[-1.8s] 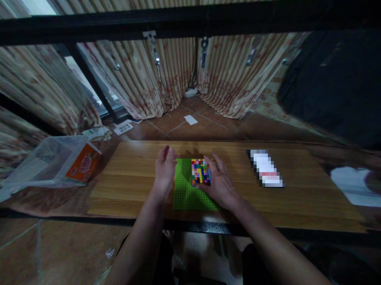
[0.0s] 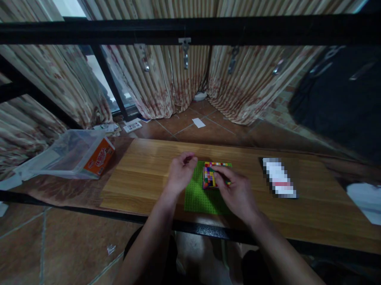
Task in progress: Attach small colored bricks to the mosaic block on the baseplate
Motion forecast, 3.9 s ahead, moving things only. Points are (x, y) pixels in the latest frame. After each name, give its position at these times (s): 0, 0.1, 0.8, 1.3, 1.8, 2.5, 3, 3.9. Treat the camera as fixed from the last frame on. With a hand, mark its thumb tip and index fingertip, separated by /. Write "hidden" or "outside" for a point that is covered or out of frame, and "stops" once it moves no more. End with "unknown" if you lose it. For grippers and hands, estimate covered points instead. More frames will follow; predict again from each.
left hand: (197, 158)/(197, 155) (203, 161)/(204, 158) (217, 167)/(220, 162) (210, 169)/(213, 165) (214, 175)/(219, 168) (216, 176)/(220, 168) stops
right hand: (215, 175)/(208, 171) (222, 172)/(215, 168) (228, 166)/(224, 164) (230, 166)/(226, 165) (223, 168)/(220, 167) stops

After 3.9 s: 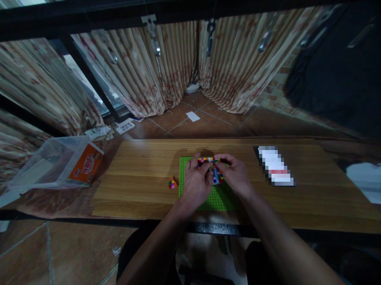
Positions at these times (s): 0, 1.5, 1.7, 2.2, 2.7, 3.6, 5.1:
small red-orange brick: hidden hidden hidden (174, 181) (198, 163) (216, 159) hidden
right hand: (216, 162)/(213, 159) (216, 162)/(214, 159) (218, 160)/(217, 158) (218, 160)/(216, 159) (206, 168)/(202, 165) (220, 160)/(217, 161) (211, 162)/(211, 157)

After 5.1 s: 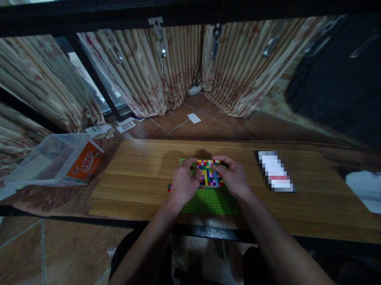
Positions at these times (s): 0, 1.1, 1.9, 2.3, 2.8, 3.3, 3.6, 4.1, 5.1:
small green brick: hidden hidden hidden hidden hidden hidden (198, 167) (203, 167) (220, 162)
left hand: (198, 170)/(198, 161) (201, 171)/(199, 164) (192, 167)/(196, 166) (171, 156)/(174, 151) (171, 156)/(174, 152) (171, 156)/(174, 154) (196, 169)/(196, 171) (201, 171)/(202, 169) (198, 169)/(203, 168)
right hand: (211, 165)/(212, 159) (213, 162)/(211, 159) (215, 161)/(214, 158) (185, 192)/(180, 192) (171, 193)/(168, 188) (171, 184)/(169, 181) (194, 170)/(195, 166) (205, 170)/(202, 165) (219, 162)/(217, 162)

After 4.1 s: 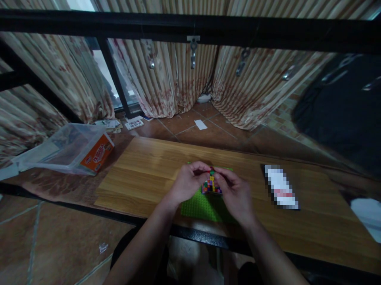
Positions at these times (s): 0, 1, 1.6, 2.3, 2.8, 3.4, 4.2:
small green brick: (213, 173) (229, 170) (219, 172) hidden hidden hidden hidden
right hand: (215, 175)/(212, 170) (229, 170)/(226, 170) (221, 174)/(218, 175) (222, 173)/(216, 172) (223, 172)/(219, 168) (221, 170)/(219, 167) (227, 168)/(223, 164)

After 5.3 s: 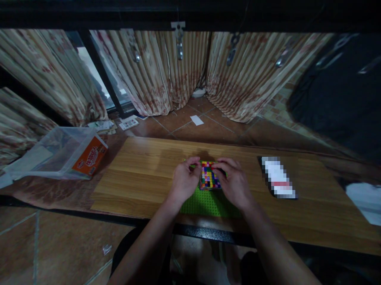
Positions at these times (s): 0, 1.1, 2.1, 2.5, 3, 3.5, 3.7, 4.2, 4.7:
small orange brick: hidden (178, 182) (178, 182) (178, 181) (178, 180) (178, 179) (188, 168) (206, 165) (206, 164)
left hand: (199, 166)/(202, 159) (205, 174)/(212, 168) (206, 174)/(214, 169) (195, 168)/(203, 167) (180, 189)/(185, 185) (178, 181)/(180, 182) (190, 173)/(188, 172) (208, 172)/(206, 167) (208, 169)/(206, 164)
right hand: (216, 168)/(211, 168) (218, 166)/(214, 164) (216, 165)/(213, 164) (215, 165)/(213, 163) (220, 165)/(219, 163) (222, 163)/(219, 162) (215, 167)/(210, 166) (207, 172)/(203, 168) (215, 168)/(210, 166)

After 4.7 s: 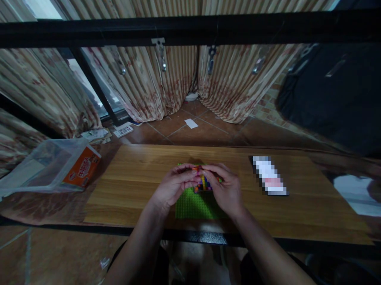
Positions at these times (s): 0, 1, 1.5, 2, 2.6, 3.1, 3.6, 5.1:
left hand: (199, 173)/(197, 168) (193, 167)/(193, 168) (199, 177)/(204, 175) (200, 179)/(206, 175) (200, 179)/(207, 176) (199, 180)/(208, 176) (198, 181)/(208, 176) (198, 176)/(198, 174)
right hand: (205, 172)/(201, 170) (215, 166)/(211, 163) (204, 173)/(197, 172) (205, 171)/(201, 168) (206, 169)/(203, 166) (206, 170)/(201, 168) (205, 169)/(200, 168) (200, 174)/(194, 172)

